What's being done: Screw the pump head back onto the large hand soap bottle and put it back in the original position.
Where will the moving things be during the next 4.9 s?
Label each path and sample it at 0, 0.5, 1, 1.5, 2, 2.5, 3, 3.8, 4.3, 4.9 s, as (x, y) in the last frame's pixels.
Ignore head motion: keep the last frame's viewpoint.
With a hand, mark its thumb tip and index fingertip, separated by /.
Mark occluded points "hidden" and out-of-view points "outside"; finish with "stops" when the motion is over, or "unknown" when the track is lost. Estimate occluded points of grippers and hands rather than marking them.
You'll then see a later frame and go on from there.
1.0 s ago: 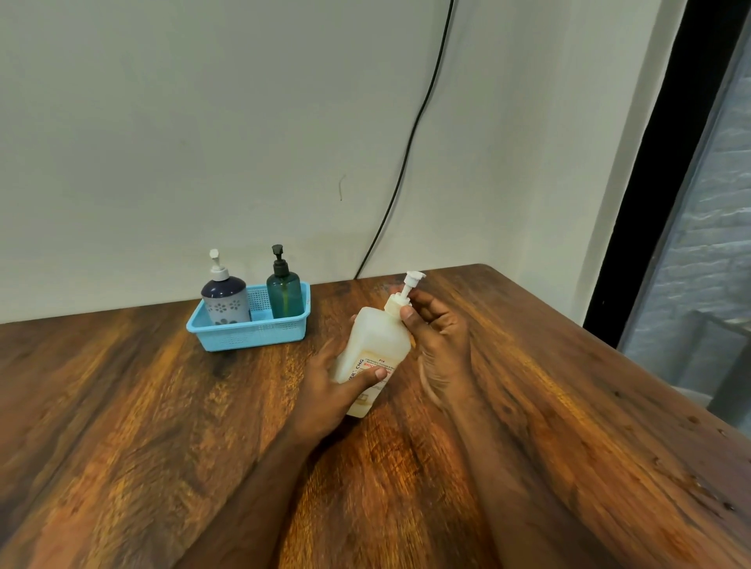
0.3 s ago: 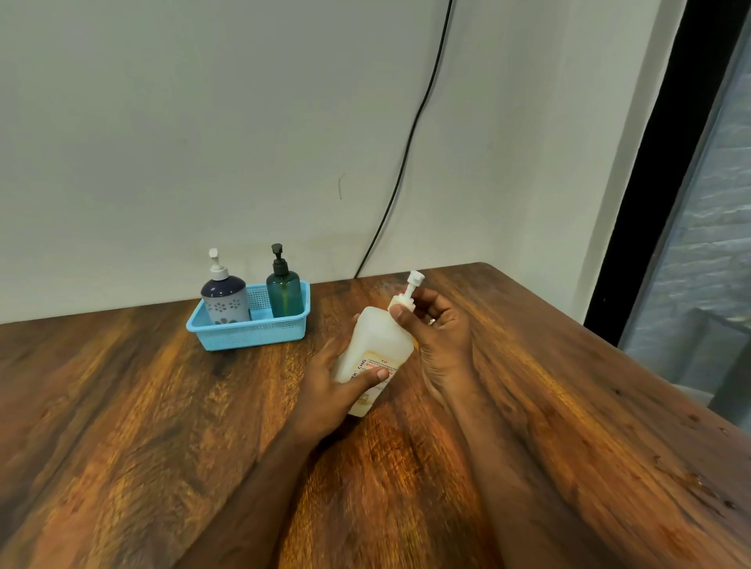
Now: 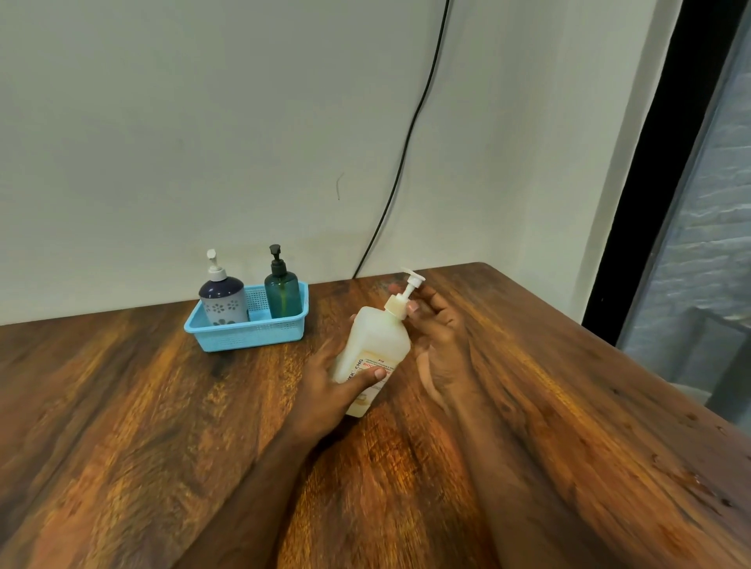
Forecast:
right hand: (405, 299)/(406, 282) (396, 304)/(402, 283) (402, 305)/(402, 282) (392, 308)/(390, 286) (379, 309)/(403, 296) (401, 310)/(400, 295) (414, 302)/(405, 290) (406, 305)/(396, 296) (409, 300)/(403, 289) (395, 316)/(390, 294)

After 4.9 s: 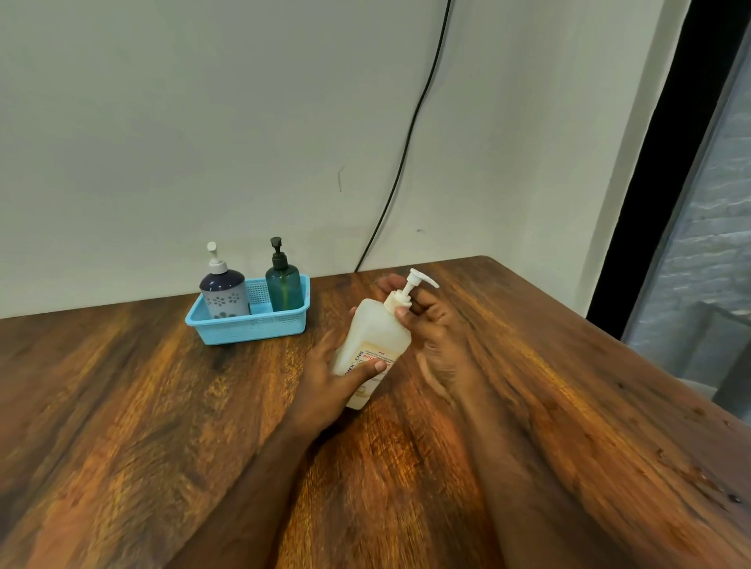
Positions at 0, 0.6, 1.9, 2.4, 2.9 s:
large translucent white soap bottle: (372, 347) (370, 347) (462, 293) (502, 270) (509, 268)
white pump head: (407, 289) (406, 288) (469, 231) (509, 222) (516, 220)
left hand: (385, 362)/(367, 320) (382, 364)/(364, 324) (402, 276)/(422, 286) (417, 309)/(410, 296) (412, 305)/(406, 292)
right hand: (396, 307)/(390, 286) (394, 297)/(385, 284) (443, 290)/(478, 265) (487, 269)/(517, 254) (492, 273)/(531, 255)

